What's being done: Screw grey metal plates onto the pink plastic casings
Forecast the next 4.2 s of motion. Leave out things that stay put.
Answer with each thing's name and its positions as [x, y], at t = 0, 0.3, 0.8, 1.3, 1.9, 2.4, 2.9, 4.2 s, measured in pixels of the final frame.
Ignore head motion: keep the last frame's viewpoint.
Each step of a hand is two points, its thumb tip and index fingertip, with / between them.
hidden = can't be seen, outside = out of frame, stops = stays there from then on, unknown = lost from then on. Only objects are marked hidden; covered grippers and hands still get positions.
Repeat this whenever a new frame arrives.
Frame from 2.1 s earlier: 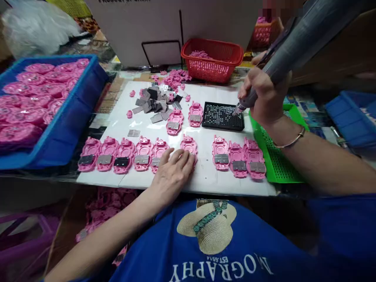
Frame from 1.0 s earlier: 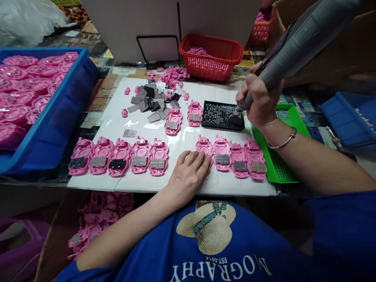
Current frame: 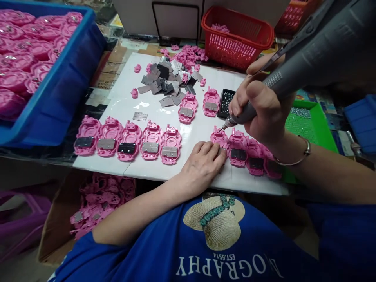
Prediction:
grey electric screwdriver: [305, 63] [297, 67] [342, 44] [375, 20] [365, 25] [375, 30] [318, 68] hidden
pink plastic casing with plate: [219, 145] [219, 145] [218, 146] [218, 144] [218, 145] [218, 145] [218, 145] [263, 152]
left hand: [218, 161]/[224, 151] [219, 161]/[225, 151] [219, 161]/[224, 152] [221, 162]/[225, 152] [222, 162]/[225, 152] [220, 161]/[225, 152] [220, 161]/[225, 151] [204, 163]/[210, 146]
right hand: [244, 85]/[250, 73] [236, 92]/[244, 82] [263, 72]/[265, 61] [300, 51]/[305, 47] [294, 55]/[298, 54] [324, 32]/[323, 34] [255, 90]/[259, 76] unknown

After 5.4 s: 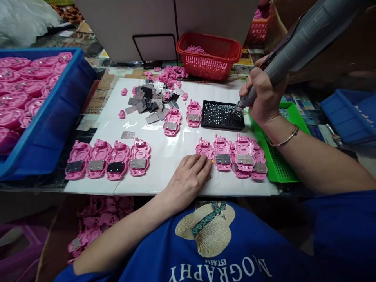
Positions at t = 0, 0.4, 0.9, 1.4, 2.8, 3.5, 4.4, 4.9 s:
grey electric screwdriver: [297, 47] [300, 42] [250, 86] [241, 89] [308, 148] stops
pink plastic casing with plate: [204, 154] [204, 155] [205, 155] [205, 156] [198, 159] [198, 159] [194, 160] [194, 159]
small pink plastic clip: hidden hidden hidden hidden hidden [210, 126] [192, 139] [193, 142]
left hand: [208, 174]/[212, 161] [209, 174]/[213, 162] [209, 173]/[213, 161] [210, 173]/[213, 161] [202, 176]/[206, 163] [202, 175]/[206, 164] [198, 178]/[201, 165] [199, 177]/[201, 165]
right hand: [251, 71]/[257, 64] [257, 58]/[265, 54] [200, 110]/[211, 96] [192, 118]/[205, 109] [213, 146]/[212, 144] [210, 130]/[203, 127] [191, 142]/[191, 146] [190, 140]/[189, 144]

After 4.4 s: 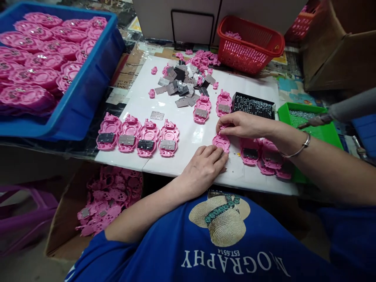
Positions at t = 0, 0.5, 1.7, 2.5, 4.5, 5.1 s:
grey electric screwdriver: [350, 108] [350, 108] [350, 108] [350, 108] hidden [358, 37]
pink plastic casing with plate: [220, 150] [220, 149] [220, 148] [218, 148] [225, 149] [228, 149]
left hand: [225, 167]/[228, 155] [224, 166]/[228, 155] [225, 167]/[228, 155] [224, 166]/[226, 158] [233, 167]/[234, 158] [234, 168]/[238, 157]
right hand: [220, 132]/[219, 135] [217, 130]/[215, 133] [226, 134]/[224, 134] [226, 152]/[222, 152] unknown

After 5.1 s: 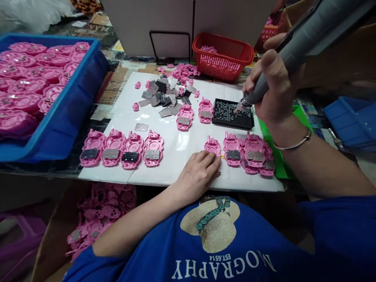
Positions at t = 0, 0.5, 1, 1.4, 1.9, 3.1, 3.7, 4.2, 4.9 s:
grey electric screwdriver: [303, 45] [308, 48] [308, 48] [306, 49] [314, 39] [284, 105] [276, 99] [265, 99] [273, 88]
left hand: [219, 171]/[222, 159] [219, 172]/[222, 160] [219, 172]/[222, 160] [219, 172]/[222, 160] [220, 172]/[222, 160] [211, 153]/[211, 150] [221, 172]/[217, 155] stops
right hand: [265, 52]/[270, 47] [266, 64]/[271, 62] [263, 66]/[266, 68] [261, 68]/[265, 66] [267, 61]/[272, 60] [288, 78]/[252, 82] [243, 101]/[241, 92] [223, 108]/[229, 98] [232, 98]/[235, 89]

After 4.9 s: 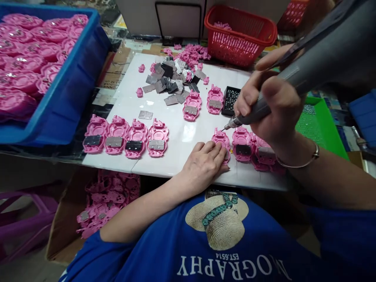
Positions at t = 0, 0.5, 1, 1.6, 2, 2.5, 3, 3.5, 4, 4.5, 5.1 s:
grey electric screwdriver: [305, 72] hidden hidden hidden hidden [347, 94] [294, 91] [308, 75] [368, 69] [344, 61] outside
pink plastic casing with plate: [220, 146] [224, 151] [224, 151] [224, 151] [224, 151] [222, 147] [221, 146] [220, 147] [263, 136] [254, 136] [254, 136]
pink plastic casing with plate: [157, 139] [157, 139] [157, 139] [157, 139] [157, 139] [157, 139] [157, 139] [157, 139] [157, 139] [157, 138] [219, 145]
left hand: [228, 166]/[226, 149] [234, 147]/[236, 143] [233, 152]/[233, 152] [230, 153]/[231, 151] [232, 156]/[236, 158] [232, 162]/[228, 145] [228, 165]/[227, 152] [229, 166]/[227, 154] [268, 164]/[272, 142] [161, 153]/[169, 142] [218, 163]/[227, 152]

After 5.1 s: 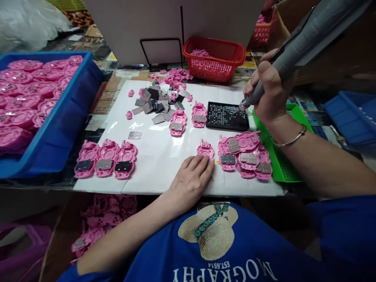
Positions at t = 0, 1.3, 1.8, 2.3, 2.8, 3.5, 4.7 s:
grey electric screwdriver: [305, 45] [297, 47] [299, 46] [280, 63] [245, 97] [245, 89] [304, 47]
right hand: [259, 65]/[267, 60] [253, 70]/[259, 68] [251, 72]/[257, 70] [235, 82]/[226, 66] [209, 110]/[218, 99] [202, 118]/[212, 111] [260, 68]/[267, 64]

